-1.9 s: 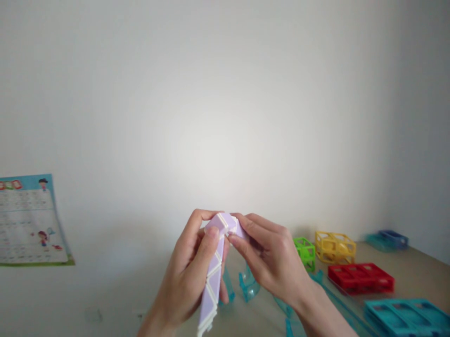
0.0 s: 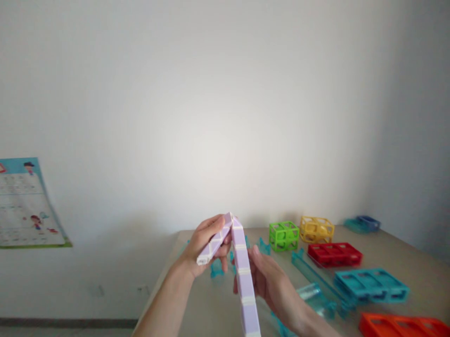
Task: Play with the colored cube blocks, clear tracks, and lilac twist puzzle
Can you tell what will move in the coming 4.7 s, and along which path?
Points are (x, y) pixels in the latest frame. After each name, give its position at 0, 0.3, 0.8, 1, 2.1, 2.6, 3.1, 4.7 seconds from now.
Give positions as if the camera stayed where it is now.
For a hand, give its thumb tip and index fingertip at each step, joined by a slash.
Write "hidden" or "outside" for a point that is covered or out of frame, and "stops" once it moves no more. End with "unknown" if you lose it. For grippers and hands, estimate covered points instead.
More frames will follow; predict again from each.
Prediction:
lilac twist snake puzzle: (239, 248) (233, 279) (237, 288) (235, 282) (235, 287) (235, 290) (233, 296) (237, 295)
left hand: (226, 223)/(234, 233) (226, 270)/(237, 272) (232, 276)/(236, 269) (225, 268)/(235, 267) (230, 272)/(235, 273) (228, 271)/(237, 276) (229, 278)/(229, 284) (238, 283)/(245, 295)
right hand: (254, 245)/(232, 270) (239, 279)/(231, 313) (242, 289)/(231, 295) (241, 284)/(232, 312) (236, 287)/(236, 310) (236, 290)/(232, 321) (233, 295)/(235, 320) (238, 292)/(230, 324)

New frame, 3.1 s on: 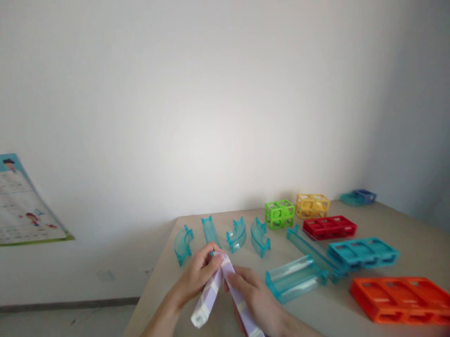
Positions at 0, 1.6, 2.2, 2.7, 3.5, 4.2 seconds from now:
left hand: (222, 255)/(223, 260) (230, 260)/(239, 270) (209, 242)/(230, 262) (197, 242)/(229, 252) (226, 251)/(225, 261) (228, 257)/(223, 261)
right hand: (225, 271)/(229, 292) (230, 267)/(224, 296) (222, 290)/(223, 310) (220, 284)/(222, 309) (224, 280)/(227, 299) (230, 273)/(230, 300)

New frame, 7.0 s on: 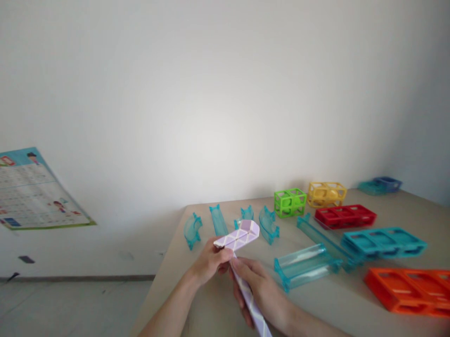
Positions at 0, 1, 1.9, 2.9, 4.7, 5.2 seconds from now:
lilac twist snake puzzle: (236, 262) (236, 266) (236, 262) (235, 265) (225, 275) (230, 266)
left hand: (234, 252)/(232, 255) (224, 240)/(229, 249) (227, 243)/(232, 245) (235, 247)/(233, 287) (212, 273)/(223, 263) (222, 257)/(230, 254)
right hand: (233, 256)/(229, 276) (237, 258)/(226, 280) (239, 255)/(230, 276) (232, 264)/(239, 286) (232, 265)/(224, 303) unknown

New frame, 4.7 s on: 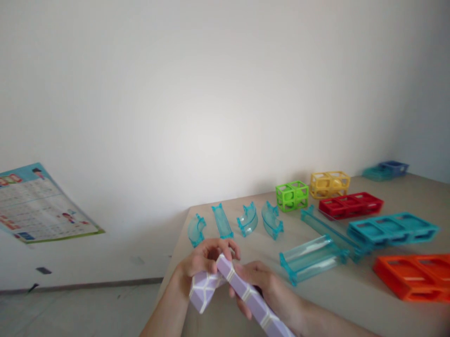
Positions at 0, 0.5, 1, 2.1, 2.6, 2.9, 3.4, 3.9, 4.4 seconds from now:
lilac twist snake puzzle: (229, 274) (233, 264) (234, 273) (219, 275) (223, 279) (213, 292) (240, 253) (234, 256) (229, 253)
left hand: (215, 273)/(227, 262) (224, 256)/(233, 252) (219, 264)/(231, 257) (220, 258)/(228, 272) unknown

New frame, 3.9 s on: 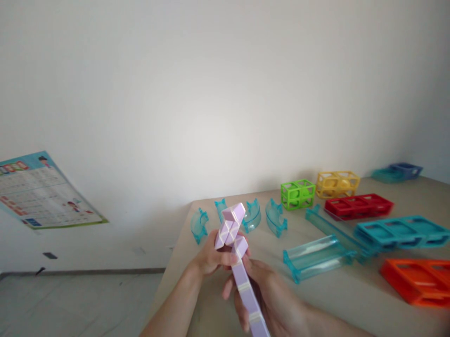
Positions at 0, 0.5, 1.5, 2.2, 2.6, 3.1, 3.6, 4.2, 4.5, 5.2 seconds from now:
lilac twist snake puzzle: (238, 251) (234, 248) (248, 231) (240, 239) (242, 238) (239, 238) (237, 241) (244, 239) (242, 243) (241, 241)
left hand: (238, 259)/(244, 245) (215, 249)/(239, 223) (240, 237)/(243, 227) (212, 232)/(226, 212) (217, 230)/(221, 222) (224, 228)/(230, 226) (226, 228)/(239, 225) (235, 233)/(240, 224) (228, 225)/(236, 220) (226, 223)/(231, 214)
right hand: (241, 251)/(229, 272) (244, 254)/(232, 272) (256, 234)/(251, 257) (255, 235)/(246, 251) (254, 239)/(242, 257) (244, 251)/(245, 258) (244, 249)/(242, 255) (248, 244)/(248, 254) (243, 249)/(239, 239) (243, 248)/(236, 253)

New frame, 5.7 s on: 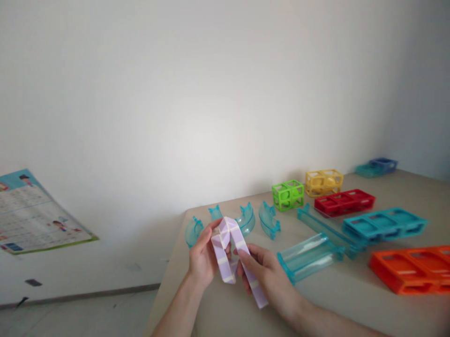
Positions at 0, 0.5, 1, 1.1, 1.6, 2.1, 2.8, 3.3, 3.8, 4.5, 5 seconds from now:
lilac twist snake puzzle: (232, 245) (226, 254) (226, 257) (226, 258) (221, 274) (216, 281) (215, 276) (215, 277) (206, 271) (223, 273) (227, 272)
left hand: (211, 227)/(222, 221) (213, 234)/(227, 233) (215, 237)/(230, 236) (214, 237)/(231, 236) (212, 243)/(230, 247) (207, 251)/(228, 255) (206, 245)/(222, 248) (205, 249)/(220, 247) (196, 251)/(222, 261) (219, 263)/(238, 260) (226, 249)/(239, 255)
right hand: (238, 249)/(237, 264) (234, 253)/(232, 269) (234, 258)/(229, 272) (234, 261)/(228, 275) (233, 280)/(227, 303) (229, 317)/(234, 318) (223, 282)/(224, 302) (232, 279)/(224, 311) (231, 282)/(234, 301) (246, 271)/(244, 276) (249, 271)/(244, 273)

